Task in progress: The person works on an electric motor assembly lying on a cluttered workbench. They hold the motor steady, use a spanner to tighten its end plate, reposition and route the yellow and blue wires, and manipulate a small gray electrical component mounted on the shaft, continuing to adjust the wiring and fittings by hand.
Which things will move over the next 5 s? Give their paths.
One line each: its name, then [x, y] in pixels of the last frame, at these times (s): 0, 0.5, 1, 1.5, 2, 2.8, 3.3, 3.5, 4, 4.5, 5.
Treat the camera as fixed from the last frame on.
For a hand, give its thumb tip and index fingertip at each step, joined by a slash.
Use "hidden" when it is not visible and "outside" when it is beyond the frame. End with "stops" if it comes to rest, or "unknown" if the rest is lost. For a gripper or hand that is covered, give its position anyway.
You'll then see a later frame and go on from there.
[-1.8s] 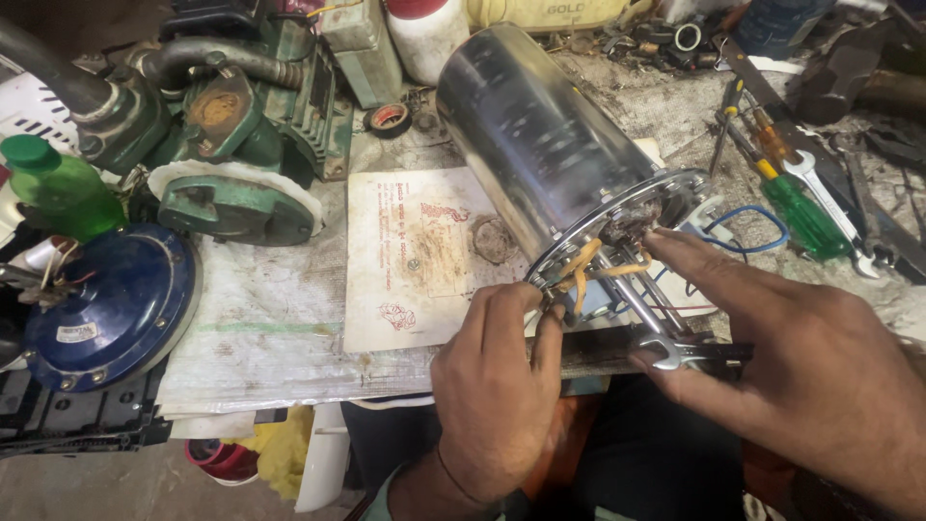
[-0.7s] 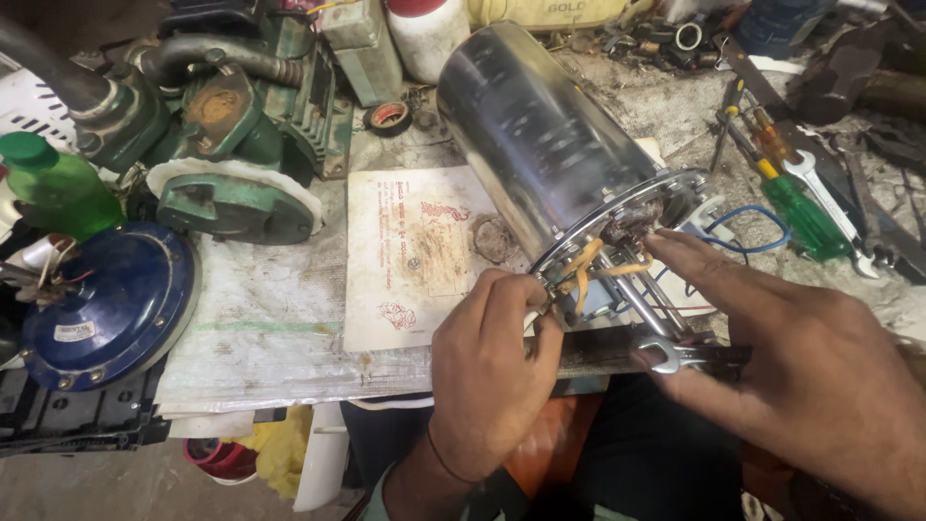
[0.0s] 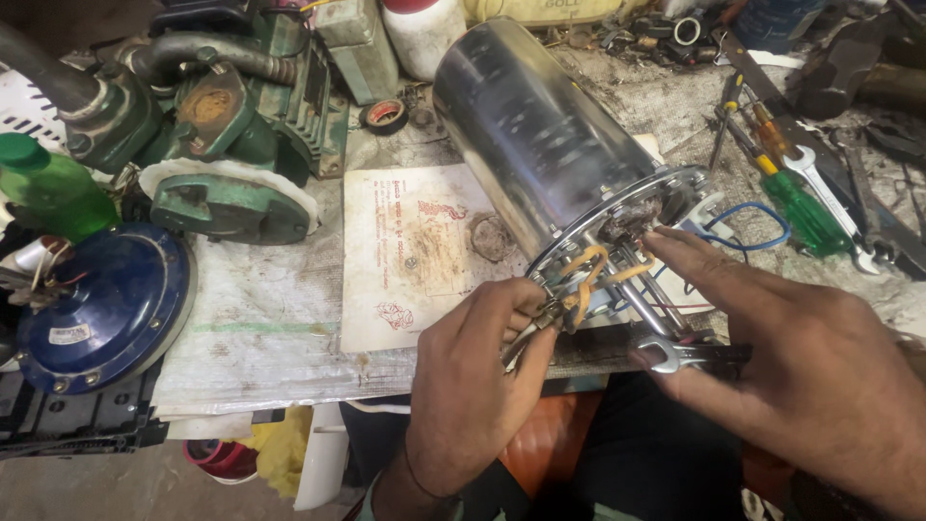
white cable with yellow wires: [576, 284] [555, 291] [575, 294] [593, 318] [583, 307] [578, 283] [575, 281] [581, 286] [577, 309] [565, 321] [556, 280]
left hand: [553, 333]/[539, 296] [511, 324]/[520, 295] [528, 338]/[543, 306] [564, 375]/[576, 342] [546, 334]/[555, 305] [553, 294]/[559, 258] [551, 287]/[556, 259] [563, 290]/[569, 259] [542, 341]/[548, 318] [544, 368]/[532, 339] [497, 313]/[507, 265]
right hand: [645, 377]/[655, 230] [648, 379]/[643, 227] [651, 375]/[653, 228] [655, 377]/[649, 231] [654, 376]/[650, 230] [652, 379]/[644, 229] [645, 381]/[645, 231] [642, 384]/[643, 235] [643, 391]/[638, 239] [639, 381]/[639, 236] [646, 378]/[647, 235]

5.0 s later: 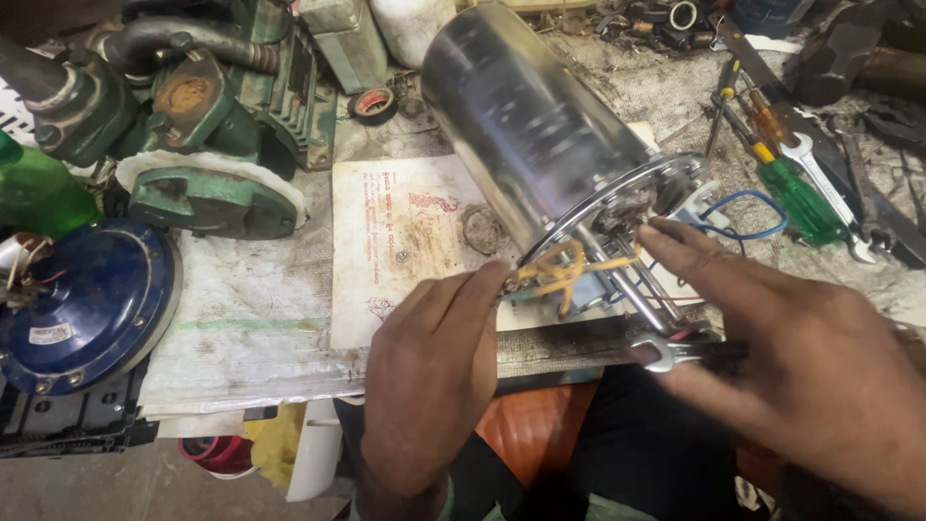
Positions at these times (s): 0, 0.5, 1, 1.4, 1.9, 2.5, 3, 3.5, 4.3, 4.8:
white cable with yellow wires: [550, 274] [542, 236] [543, 236] [542, 244] stops
left hand: [490, 307]/[499, 258] [488, 248]/[494, 209] [545, 277]/[494, 227] [534, 288]/[511, 272] [552, 302]/[534, 273] [551, 295]/[542, 281] [548, 290]/[542, 284] [552, 297]/[545, 278] [602, 331]/[544, 313] [576, 318]/[551, 308]
right hand: [642, 371]/[643, 227] [663, 368]/[656, 226] [660, 363]/[654, 222] [655, 363]/[650, 219] [648, 370]/[648, 220] [654, 372]/[649, 217] [658, 371]/[649, 220] [658, 371]/[650, 222] [657, 370]/[646, 217] [649, 376]/[645, 221]

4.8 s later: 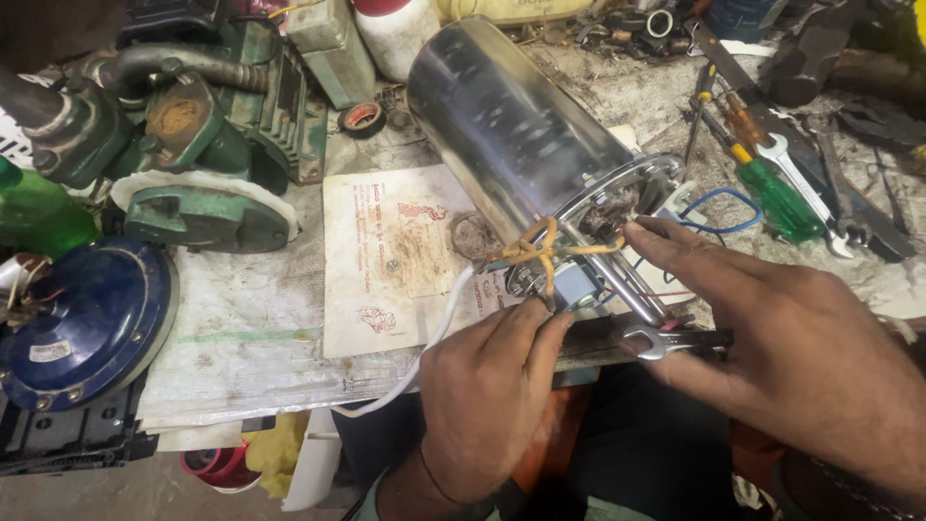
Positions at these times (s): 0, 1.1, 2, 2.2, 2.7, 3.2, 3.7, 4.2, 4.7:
steel cylindrical motor assembly: [534, 159] [536, 159] [539, 157] [542, 157] stops
small steel spanner: [681, 342] [683, 343] [691, 335] [706, 323] [732, 305] [735, 304] [813, 199] [783, 202] [744, 207]
white cable with yellow wires: [521, 250] [521, 250] [529, 249] [548, 253] [596, 261] [590, 253] [586, 256] [589, 258] [585, 251]
left hand: [564, 320]/[540, 310] [562, 313]/[540, 304] [535, 300]/[496, 262] [532, 288]/[486, 250] [576, 309]/[563, 264] [592, 304]/[557, 253] [581, 311]/[552, 256] [561, 322]/[559, 255] [526, 297]/[554, 242]
right hand: [639, 374]/[629, 222] [649, 372]/[626, 218] [662, 365]/[640, 218] [661, 347]/[641, 208] [683, 333]/[688, 207] [714, 339]/[702, 222] [800, 220]/[787, 183] [783, 214]/[755, 180] [722, 337]/[720, 286]

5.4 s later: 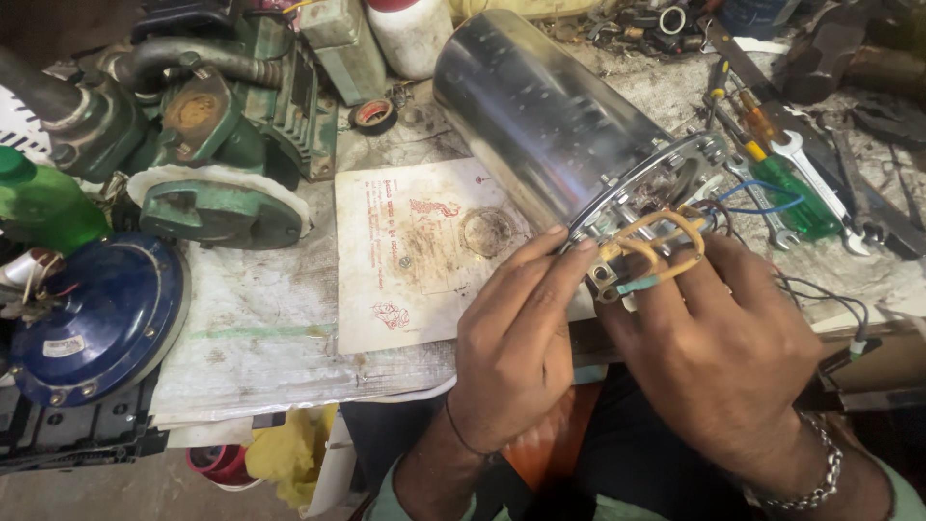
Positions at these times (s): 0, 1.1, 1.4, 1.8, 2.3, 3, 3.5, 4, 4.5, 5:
white cable with yellow wires: [613, 249] [618, 252] [618, 254] [609, 257] [605, 266] [606, 283] [586, 276] [582, 248] [583, 208] [582, 199]
left hand: [556, 291]/[587, 240] [564, 293]/[590, 243] [560, 304]/[585, 246] [565, 296]/[559, 257] [576, 308]/[568, 269] [591, 344]/[573, 293] [505, 347]/[502, 350] [529, 328]/[507, 305] [512, 256]/[478, 248] [507, 241]/[485, 231]
right hand: [628, 284]/[641, 240] [622, 288]/[658, 241] [615, 318]/[655, 268] [634, 309]/[656, 264] [644, 312]/[644, 265] [635, 315]/[648, 280] [633, 315]/[686, 238] [628, 296]/[672, 257] [629, 306]/[672, 190] [668, 288]/[663, 242]

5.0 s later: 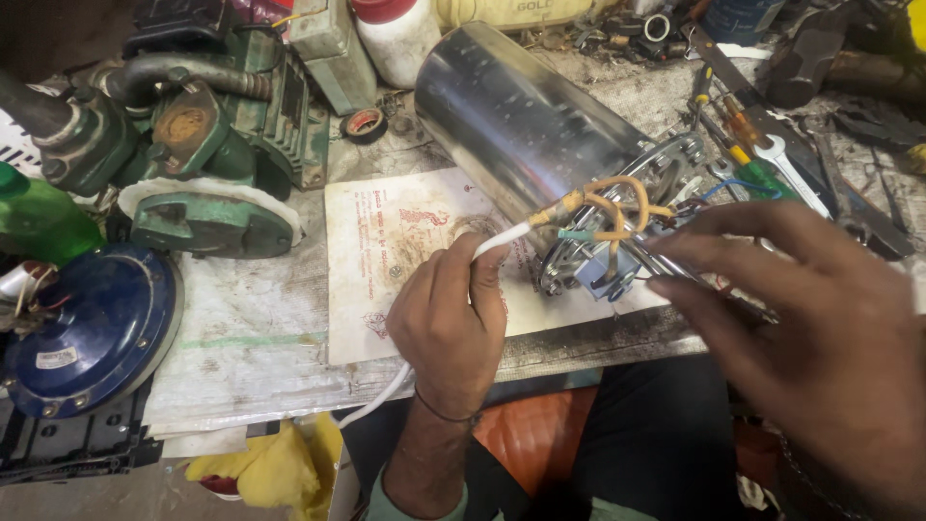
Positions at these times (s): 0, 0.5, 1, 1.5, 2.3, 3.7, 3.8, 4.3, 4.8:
white cable with yellow wires: [569, 204] [570, 203] [562, 205] [557, 211] [538, 227] [545, 238] stops
left hand: [496, 246]/[475, 237] [499, 245]/[482, 236] [493, 245]/[479, 236] [498, 249]/[486, 230] [588, 296]/[568, 280] [551, 306]/[543, 288] [551, 306]/[545, 285] [560, 300]/[549, 290] [556, 298]/[540, 291]
right hand: [655, 291]/[648, 245] [616, 305]/[637, 269] [611, 310]/[633, 281] [607, 311]/[624, 282] [613, 319]/[619, 283] [602, 318]/[619, 290] stops

